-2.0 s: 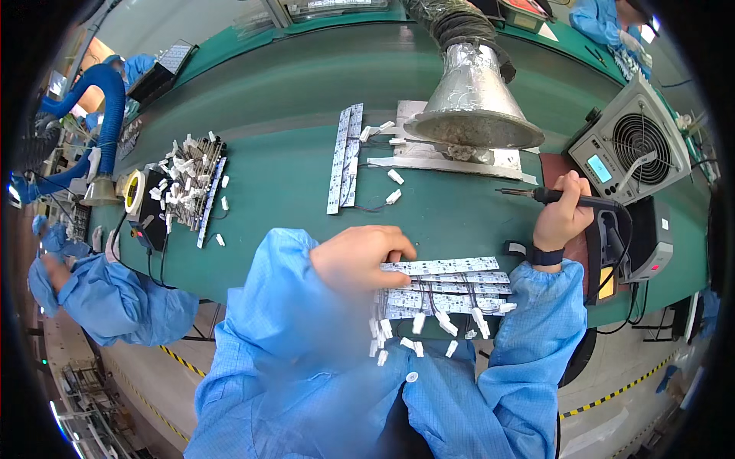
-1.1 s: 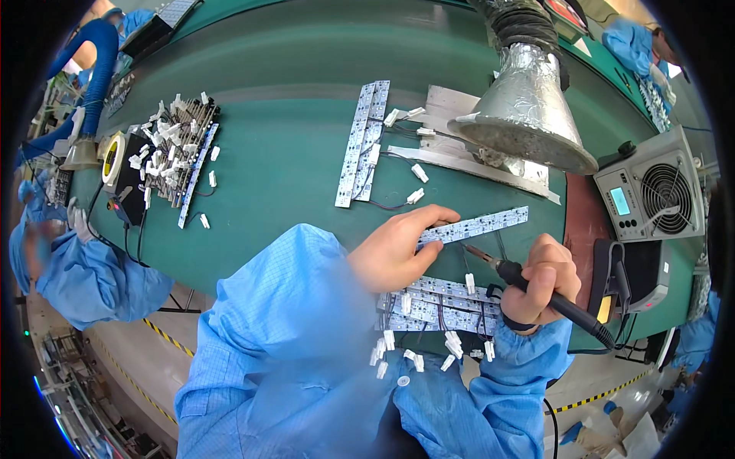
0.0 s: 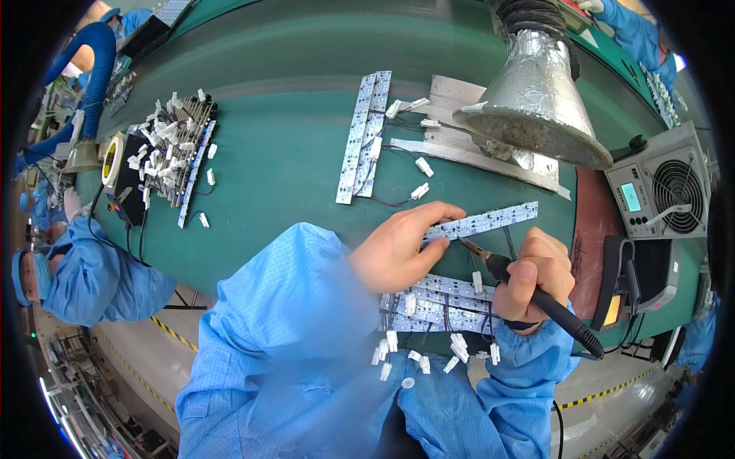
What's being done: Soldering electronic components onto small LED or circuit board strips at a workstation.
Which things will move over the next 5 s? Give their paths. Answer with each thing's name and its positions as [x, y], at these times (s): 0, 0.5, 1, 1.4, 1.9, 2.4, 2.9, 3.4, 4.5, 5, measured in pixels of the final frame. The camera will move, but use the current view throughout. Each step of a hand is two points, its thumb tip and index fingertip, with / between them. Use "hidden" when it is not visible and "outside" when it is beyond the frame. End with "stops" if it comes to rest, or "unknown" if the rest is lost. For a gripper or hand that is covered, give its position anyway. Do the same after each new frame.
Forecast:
black soldering iron: [521, 283] [564, 261] [562, 256] [560, 255] [593, 240] [589, 239] [588, 238] [605, 237] [600, 230] [599, 253]
white LED strip with wired connectors: [482, 221] [477, 221] [477, 219] [476, 220] [475, 219] [476, 219] [476, 218] [446, 220] [344, 129] [344, 129]
white LED strip with wired connectors: [452, 287] [452, 287] [452, 287] [452, 287] [452, 287] [452, 287] [452, 287] [452, 287] [457, 280] [477, 214]
left hand: [442, 242]/[458, 214] [439, 241]/[459, 213] [441, 240]/[458, 214] [440, 239]/[457, 213] [437, 239]/[454, 215] [439, 239]/[454, 215] [439, 239]/[453, 215] [402, 255]/[413, 217] [432, 297]/[438, 271] [453, 240]/[465, 216]
right hand: [521, 261]/[523, 268] [576, 235]/[566, 250] [573, 229]/[561, 253] [572, 228]/[561, 254] [609, 217]/[593, 232] [604, 214]/[587, 227] [604, 213]/[586, 227] [623, 218]/[606, 231] [620, 211]/[602, 227] [621, 230]/[602, 242]

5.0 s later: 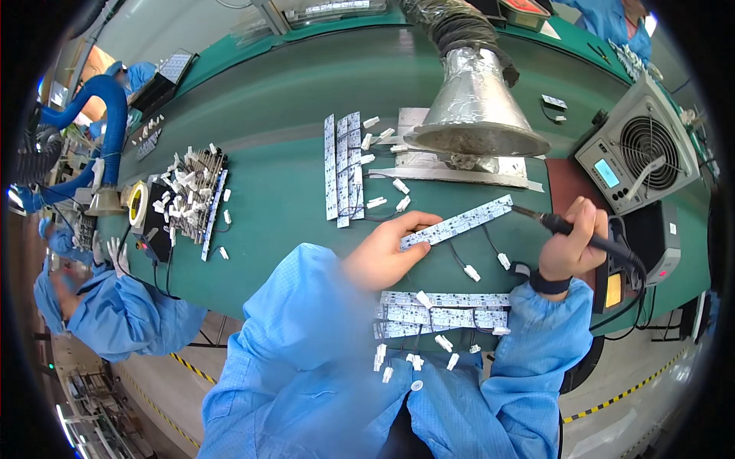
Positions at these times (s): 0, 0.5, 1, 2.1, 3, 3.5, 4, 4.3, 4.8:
black soldering iron: [572, 232] [505, 261] [500, 260] [536, 233] [543, 228] [562, 216] [560, 214] [561, 215] [581, 211]
right hand: [589, 203]/[573, 220] [500, 236]/[505, 249] [493, 235]/[497, 246] [542, 205]/[535, 226] [551, 198]/[541, 217] [572, 188]/[560, 210] [569, 187]/[557, 209] [568, 186]/[559, 211] [594, 188]/[579, 205]

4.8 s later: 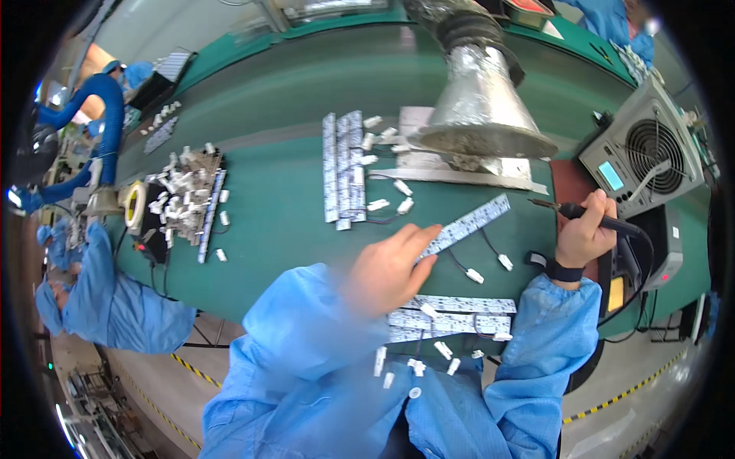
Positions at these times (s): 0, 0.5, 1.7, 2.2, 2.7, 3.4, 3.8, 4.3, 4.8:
black soldering iron: [586, 215] [581, 215] [584, 213] [569, 244] [506, 272] [503, 273] [554, 245] [540, 241] [537, 239]
white LED strip with wired connectors: [463, 227] [296, 153] [315, 163] stops
white LED strip with wired connectors: [456, 305] [456, 305] [452, 294] [463, 231] stops
left hand: [429, 259]/[436, 231] [290, 198]/[285, 179] [420, 310]/[427, 292] [431, 253]/[441, 226] [433, 251]/[443, 225] [432, 251]/[443, 225] [432, 257]/[442, 225] stops
right hand: [600, 192]/[584, 209] [597, 190]/[582, 210] [601, 189]/[585, 208] [589, 216]/[574, 239] [500, 247]/[507, 258] [488, 247]/[501, 261] [562, 218]/[554, 245] [543, 212]/[540, 238] [540, 212]/[537, 236]

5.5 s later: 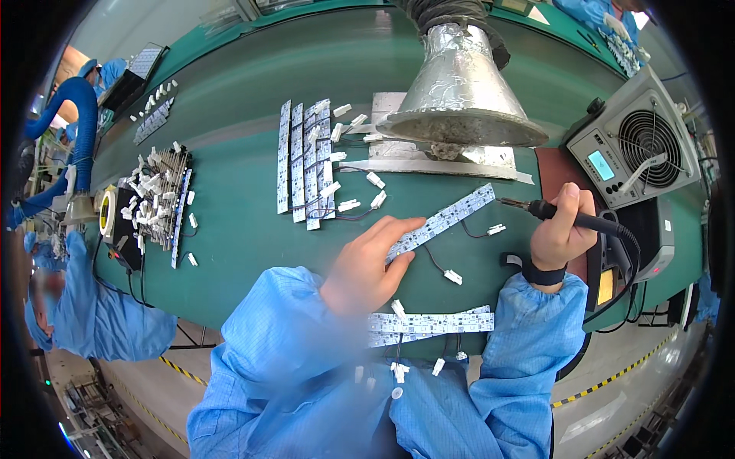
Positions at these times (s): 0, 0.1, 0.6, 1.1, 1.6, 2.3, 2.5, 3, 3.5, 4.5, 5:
black soldering iron: [560, 213] [559, 213] [554, 211] [568, 210] [566, 208] [563, 204] [562, 203] [563, 203] [574, 207] [477, 277] [475, 275]
white LED strip with wired connectors: [443, 220] [443, 220] [443, 221] [443, 220] [306, 192] [277, 148] [276, 153] [280, 171] stops
white LED strip with wired connectors: [431, 324] [431, 324] [431, 324] [431, 324] [431, 324] [431, 324] [431, 324] [431, 324] [431, 252] [434, 217] [433, 217]
left hand: [408, 256]/[417, 223] [408, 256]/[418, 223] [408, 256]/[417, 224] [407, 254]/[416, 223] [274, 264]/[265, 229] [271, 187]/[265, 167] [277, 195]/[268, 174] [356, 311]/[357, 280] [390, 282]/[398, 255] [396, 254]/[410, 216] unknown
right hand: [571, 185]/[556, 207] [570, 183]/[555, 206] [564, 181]/[554, 209] [580, 182]/[563, 206] [584, 182]/[567, 205] [577, 177]/[562, 201] [577, 176]/[562, 200] [578, 175]/[562, 200] [590, 181]/[573, 200] [463, 250]/[477, 261] [468, 249]/[475, 259]

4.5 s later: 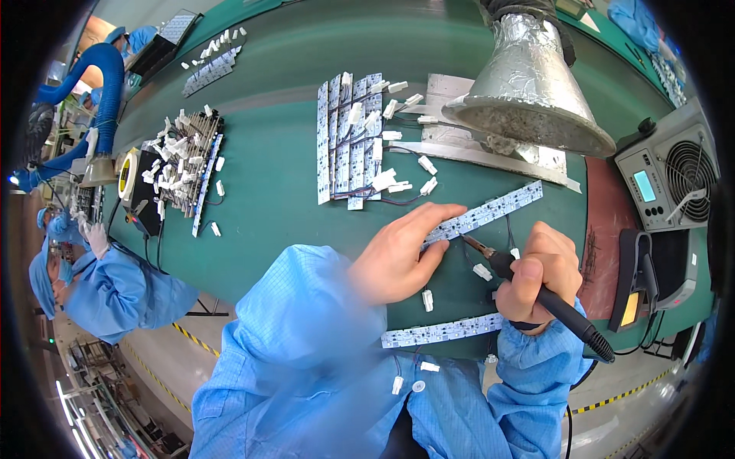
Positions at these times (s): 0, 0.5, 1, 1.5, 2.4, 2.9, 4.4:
black soldering iron: [528, 285] [526, 282] [578, 259] [568, 248] [578, 245] [568, 243] [598, 223]
right hand: [521, 254]/[529, 268] [525, 255]/[527, 265] [592, 230]/[578, 247] [578, 220]/[567, 244] [589, 215]/[577, 240] [576, 216]/[566, 239] [611, 195]/[592, 217]

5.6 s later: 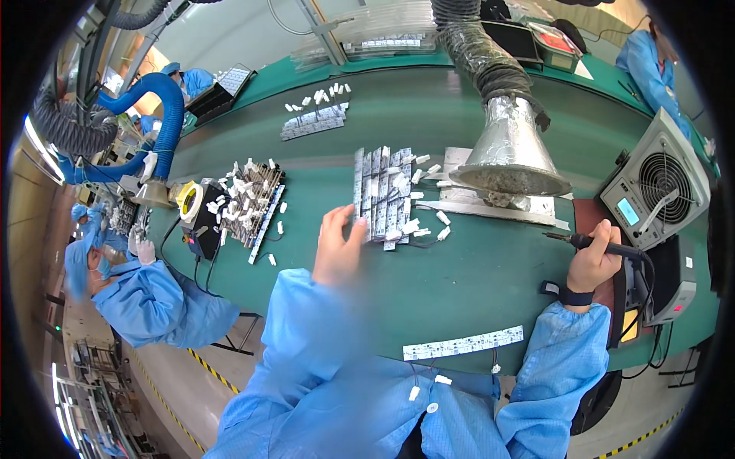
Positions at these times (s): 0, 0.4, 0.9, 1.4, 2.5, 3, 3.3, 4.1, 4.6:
bunch of LED strips with connectors: [386, 197] [386, 195] [442, 140] [440, 122] [474, 96] [471, 95] [471, 95] hidden hidden
bunch of LED strips with connectors: [314, 122] [314, 122] [314, 122] [314, 122] [314, 122] [338, 117] [349, 100] [337, 192] [477, 322]
left hand: [356, 223]/[347, 204] [397, 255]/[368, 199] [444, 183]/[427, 134] [441, 144]/[430, 117] [473, 129]/[464, 102] [347, 116]/[328, 121] [373, 99]/[334, 100] [322, 212]/[334, 163] [444, 338]/[492, 307]
right hand: [606, 222]/[593, 240] [601, 219]/[590, 243] [601, 223]/[591, 246] [606, 220]/[596, 242] [615, 229]/[607, 250] [606, 220]/[598, 238] [605, 223]/[597, 244] [605, 215]/[594, 233] [603, 212]/[592, 231]

